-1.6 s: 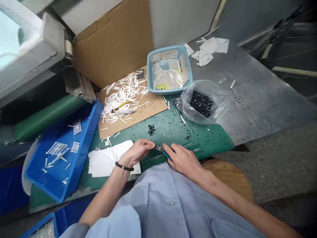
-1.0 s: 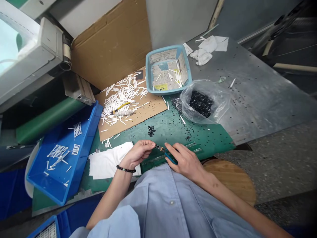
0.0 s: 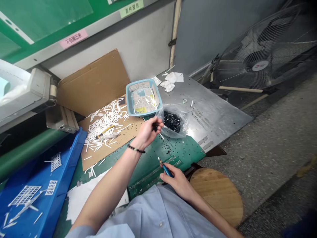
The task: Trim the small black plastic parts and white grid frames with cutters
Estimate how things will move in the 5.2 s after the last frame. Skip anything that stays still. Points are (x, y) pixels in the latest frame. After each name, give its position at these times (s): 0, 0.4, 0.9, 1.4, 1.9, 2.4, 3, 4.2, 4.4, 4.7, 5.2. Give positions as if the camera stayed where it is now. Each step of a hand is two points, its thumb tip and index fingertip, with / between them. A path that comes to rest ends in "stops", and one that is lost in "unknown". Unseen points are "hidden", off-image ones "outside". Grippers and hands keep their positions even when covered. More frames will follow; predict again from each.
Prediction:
blue-handled cutters: (165, 169) (173, 172) (163, 162) (157, 165) (151, 164) (151, 167) (151, 170) (153, 168) (150, 168) (150, 169) (150, 172)
small black plastic part: hidden hidden hidden (135, 149) (140, 157) (141, 160) (142, 163) hidden hidden hidden hidden
small black plastic part: hidden hidden hidden hidden hidden hidden hidden (135, 155) (139, 160) (140, 163) (142, 168)
left hand: (158, 117)/(162, 122) (174, 113)/(175, 105) (131, 147)/(134, 143) (135, 150)/(134, 149) (140, 157)/(140, 155) (141, 160)/(141, 158) (142, 163)/(142, 161) (136, 155)/(134, 155) (138, 162)/(139, 159) (140, 164)/(141, 161) (143, 169)/(143, 168)
right hand: (161, 173)/(159, 167) (168, 175)/(165, 168) (159, 167)/(158, 160) (156, 169)/(154, 156) (153, 169)/(149, 156) (153, 171)/(149, 158) (153, 173)/(149, 161) (153, 171)/(150, 159) (152, 172)/(148, 160) (152, 173)/(148, 161) (158, 174)/(149, 167)

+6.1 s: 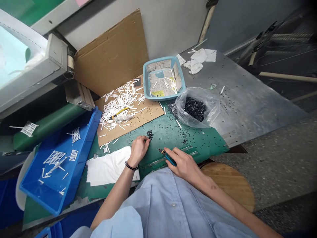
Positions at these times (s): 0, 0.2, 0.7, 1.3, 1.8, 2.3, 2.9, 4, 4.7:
small black plastic part: hidden (151, 140) (158, 147) (147, 150) hidden hidden hidden hidden hidden
small black plastic part: hidden hidden hidden hidden hidden (154, 145) (159, 151) hidden hidden
left hand: (149, 140)/(150, 142) (152, 141)/(150, 144) (158, 146)/(154, 150) (146, 150)/(146, 149) (149, 140)/(149, 142) (155, 144)/(152, 148) (160, 150)/(157, 153) (148, 135)/(149, 133) (151, 146)/(149, 144)
right hand: (168, 160)/(164, 149) (167, 158)/(164, 146) (168, 158)/(165, 146) (168, 160)/(164, 150) (168, 160)/(163, 150) (167, 158)/(164, 146) (171, 160)/(165, 150) (169, 150)/(162, 149) (163, 156)/(162, 144)

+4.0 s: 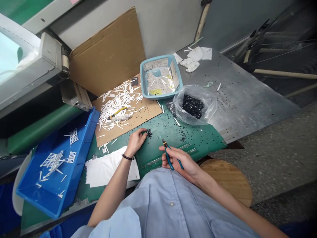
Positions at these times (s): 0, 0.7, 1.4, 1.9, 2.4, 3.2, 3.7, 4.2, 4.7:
blue-handled cutters: (169, 154) (163, 151) (162, 155) (161, 154) (164, 153) (174, 150) (176, 150) (176, 150) (165, 152)
small black plastic part: hidden (151, 144) (152, 148) (153, 149) (154, 147) (149, 147) (143, 147) hidden hidden
left hand: (146, 134)/(147, 132) (150, 144)/(148, 143) (152, 150)/(152, 146) (155, 151)/(153, 149) (152, 145)/(154, 145) (149, 147)/(150, 149) (141, 144)/(143, 145) (148, 132)/(150, 131) (150, 142)/(151, 141)
right hand: (167, 148)/(161, 147) (162, 155)/(160, 143) (162, 157)/(160, 145) (166, 157)/(160, 147) (165, 156)/(161, 146) (179, 143)/(165, 142) (172, 149)/(167, 145) (172, 151)/(168, 146) (165, 155)/(162, 142)

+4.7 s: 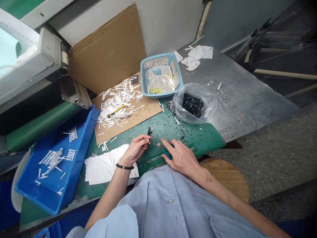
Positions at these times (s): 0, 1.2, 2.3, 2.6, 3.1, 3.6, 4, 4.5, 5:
blue-handled cutters: (164, 150) (162, 153) (173, 147) (172, 147) (170, 145) (163, 151) (162, 153) (163, 153) (173, 146)
small black plastic part: (150, 139) (154, 147) hidden hidden hidden hidden hidden hidden hidden
small black plastic part: hidden hidden hidden hidden hidden (152, 144) (153, 147) (151, 144) (142, 139)
left hand: (150, 140)/(150, 139) (155, 148)/(155, 148) (149, 136)/(149, 135) (147, 135)/(148, 137) (146, 137)/(146, 138) (153, 143)/(150, 148) (154, 145)/(151, 150) (150, 145)/(149, 147) (145, 134)/(145, 138)
right hand: (165, 153)/(162, 140) (167, 158)/(161, 146) (168, 143)/(165, 142) (168, 145)/(164, 143) (165, 148)/(163, 143) (164, 155)/(160, 143) (165, 156)/(160, 144) (164, 155)/(161, 144) (172, 140)/(165, 142)

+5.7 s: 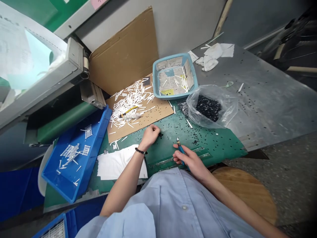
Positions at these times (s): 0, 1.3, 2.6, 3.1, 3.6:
blue-handled cutters: (181, 149) (172, 154) (176, 152) (177, 151) (174, 153)
left hand: (159, 130)/(159, 131) (166, 147)/(164, 147) (154, 135)/(153, 134) (162, 141)/(163, 139) (166, 145)/(166, 143)
right hand: (176, 151)/(173, 146) (175, 158)/(171, 146) (175, 157)/(172, 146) (172, 152)/(169, 148) (175, 156)/(173, 143)

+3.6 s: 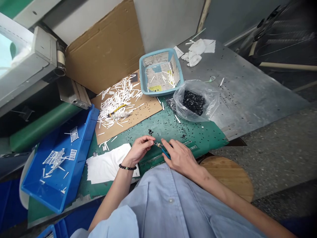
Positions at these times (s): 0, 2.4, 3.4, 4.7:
left hand: (155, 142)/(155, 140) (147, 137)/(146, 138) (155, 142)/(154, 142) (154, 145)/(154, 144)

